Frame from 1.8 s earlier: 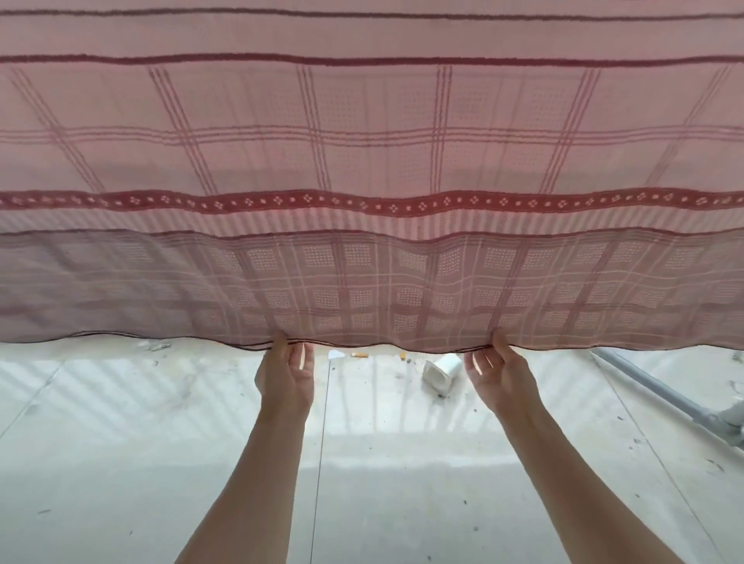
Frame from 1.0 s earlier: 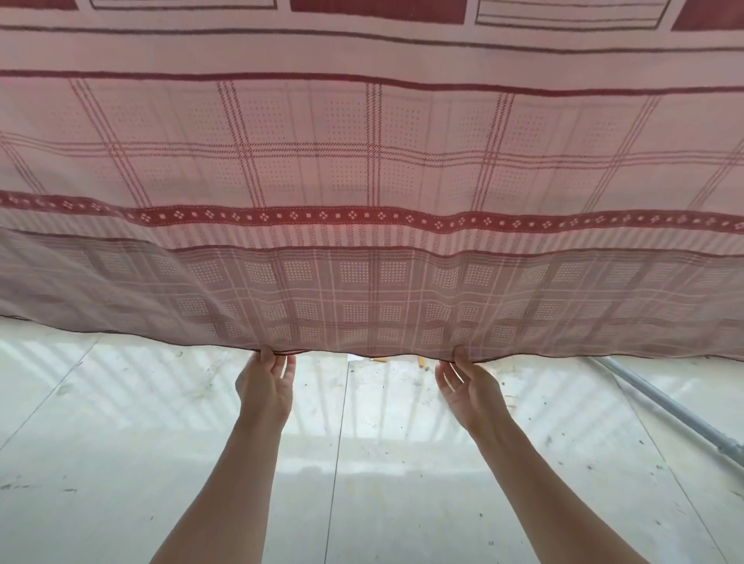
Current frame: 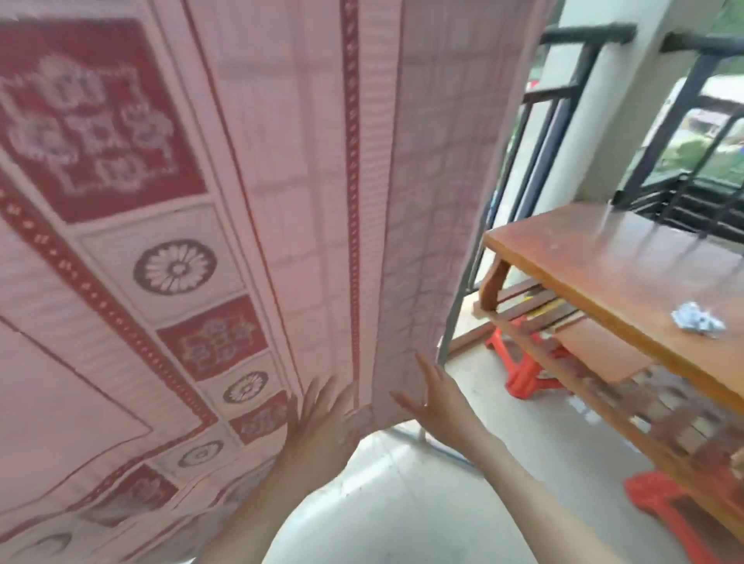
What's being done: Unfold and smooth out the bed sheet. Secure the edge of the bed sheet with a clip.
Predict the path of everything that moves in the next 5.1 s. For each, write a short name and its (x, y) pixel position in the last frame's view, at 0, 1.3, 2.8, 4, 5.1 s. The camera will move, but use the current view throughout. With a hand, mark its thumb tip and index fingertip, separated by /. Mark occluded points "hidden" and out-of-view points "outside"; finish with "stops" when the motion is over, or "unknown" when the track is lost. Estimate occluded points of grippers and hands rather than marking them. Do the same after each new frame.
pink patterned bed sheet: (232, 244) (282, 230) (187, 254) (413, 377) (413, 377)
pale grey plastic clip: hidden hidden hidden (718, 309) (633, 274)
left hand: (363, 426)/(354, 376) (536, 86)/(527, 58) (528, 91)/(526, 89) (681, 315)/(671, 297) (633, 282)/(616, 280)
right hand: (389, 390)/(414, 343) (532, 31)/(496, 35) (495, 109)/(483, 121) (720, 318)/(711, 311) (687, 288)/(680, 287)

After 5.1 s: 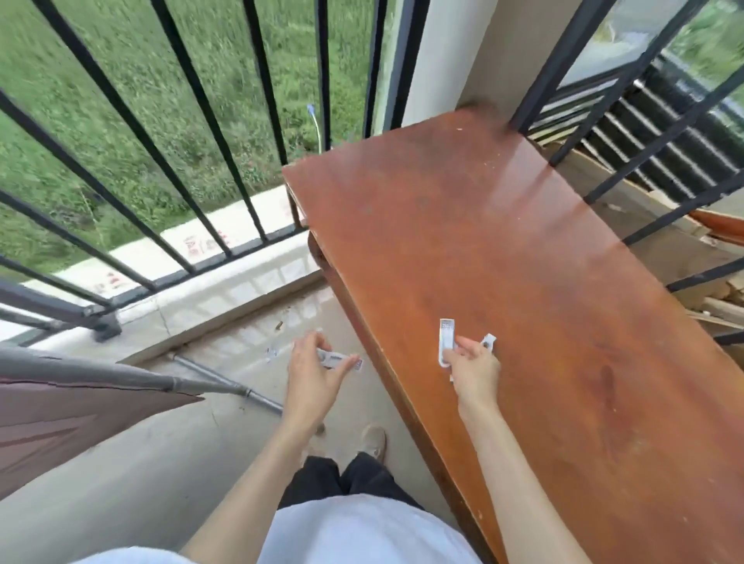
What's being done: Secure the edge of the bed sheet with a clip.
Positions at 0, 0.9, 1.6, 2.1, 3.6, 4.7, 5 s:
pale grey plastic clip: (337, 361) outside outside outside outside outside outside
pale grey plastic clip: hidden (80, 294) outside outside outside outside outside
left hand: (357, 355)/(331, 351) outside outside outside outside outside outside
right hand: (446, 357)/(452, 342) (33, 292)/(48, 294) outside outside outside outside outside

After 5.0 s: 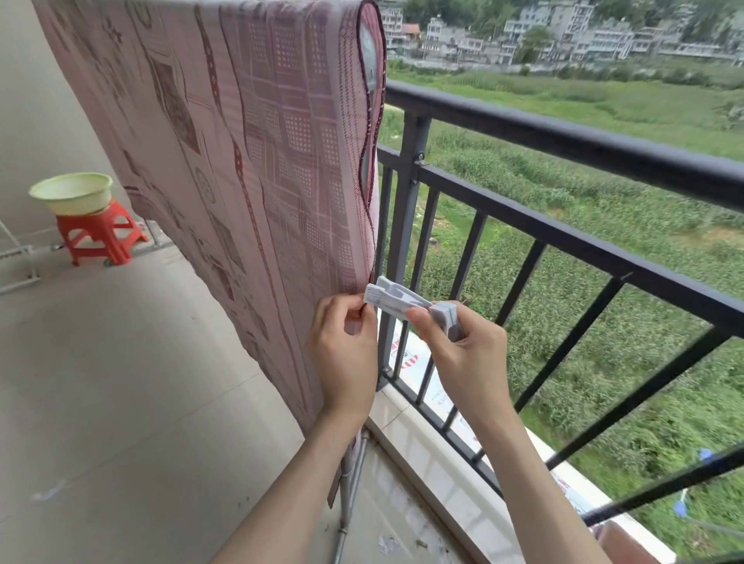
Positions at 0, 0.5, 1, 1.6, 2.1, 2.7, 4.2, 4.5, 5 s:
pink patterned bed sheet: (238, 174) (238, 172) (259, 200) (271, 238) (272, 241) (275, 262) (284, 315) (288, 317) (291, 319)
pale grey plastic clip: (396, 299) (383, 294) (337, 291) stops
pale grey plastic clip: (444, 317) (419, 319) (409, 407) (381, 392) (372, 407) (362, 442) (376, 424) (370, 428) (386, 454)
left hand: (363, 308)/(364, 305) (370, 311)/(365, 312) (348, 416)/(335, 398) (333, 412)/(330, 414) (331, 412)/(326, 415) (337, 440)/(339, 433) (344, 419)/(346, 425) (358, 418)/(358, 418) (346, 412)/(342, 412)
right hand: (412, 305)/(434, 345) (373, 315)/(398, 285) (390, 403)/(393, 388) (372, 398)/(367, 390) (365, 413)/(360, 411) (348, 448)/(343, 443) (355, 423)/(355, 423) (352, 431)/(350, 431) (364, 451)/(369, 454)

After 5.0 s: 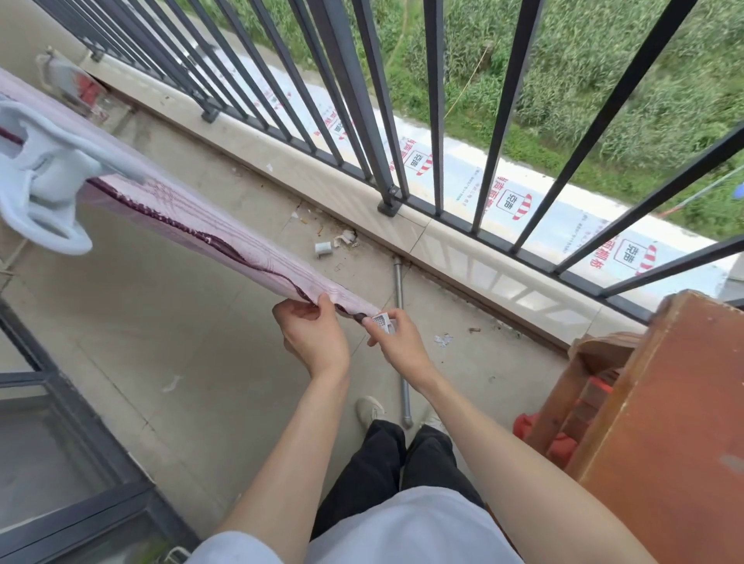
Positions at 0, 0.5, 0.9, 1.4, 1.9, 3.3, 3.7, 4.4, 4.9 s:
pink patterned bed sheet: (174, 215) (164, 207) (167, 207) (176, 220) (191, 222) (192, 213) outside stops
pale grey plastic clip: (385, 323) (380, 340) (383, 329) (378, 328) (374, 332) (365, 324) stops
left hand: (319, 297)/(308, 304) (326, 302)/(324, 312) (338, 308)/(322, 308) (338, 310)/(331, 317) (342, 314)/(343, 320) (347, 318)/(351, 327) (381, 397)/(385, 360) outside outside
right hand: (365, 320)/(373, 320) (378, 334)/(369, 336) (381, 336)/(375, 335) (375, 339)/(373, 338) (375, 342)/(374, 347) (378, 313)/(359, 342) (437, 410)/(480, 394) outside outside

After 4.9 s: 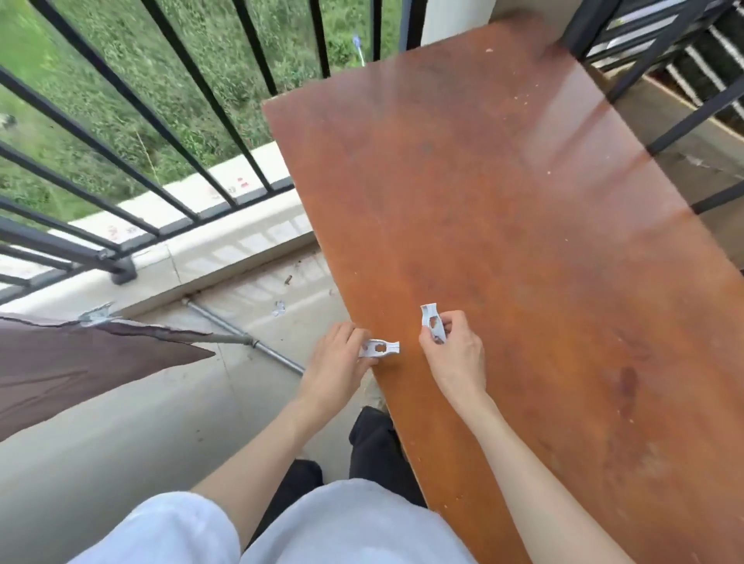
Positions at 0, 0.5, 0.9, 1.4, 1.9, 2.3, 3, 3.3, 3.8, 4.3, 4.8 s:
pale grey plastic clip: (379, 348) outside outside hidden hidden hidden hidden hidden hidden hidden hidden
pale grey plastic clip: (434, 323) outside outside hidden hidden hidden hidden hidden hidden hidden hidden
left hand: (374, 357)/(367, 341) outside outside unknown
right hand: (427, 327)/(436, 322) outside outside unknown

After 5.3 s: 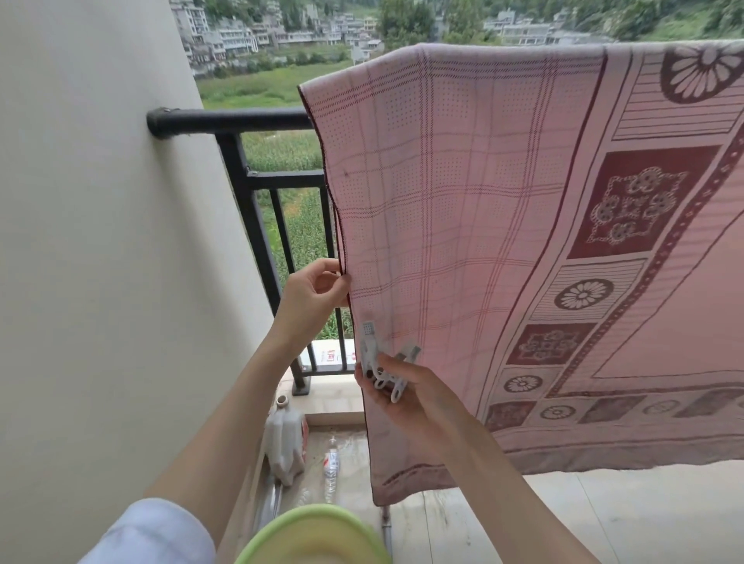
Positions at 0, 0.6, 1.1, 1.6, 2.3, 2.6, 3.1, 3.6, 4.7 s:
pink patterned bed sheet: (535, 262) (536, 272) (534, 270) (502, 270) (472, 319) (467, 321) (459, 323) (467, 320) (457, 342)
pale grey plastic clip: (370, 350) (340, 315) (347, 294) stops
pale grey plastic clip: (401, 370) (368, 344) (369, 331) (393, 406) (415, 448) (404, 428) (391, 391) (409, 393) (391, 467)
left hand: (352, 277)/(357, 273) (350, 264)/(346, 276) (344, 259)/(334, 276) (352, 366)/(354, 342) (378, 385)/(375, 389) (369, 402)/(371, 394) (360, 412)/(376, 391) (382, 394)/(380, 385) (372, 418)/(371, 418)
right hand: (370, 356)/(365, 347) (339, 326)/(329, 327) (342, 304)/(335, 294) (372, 390)/(368, 395) (403, 448)/(401, 448) (391, 433)/(390, 425) (377, 388)/(385, 386) (398, 393)/(399, 393) (384, 469)/(381, 466)

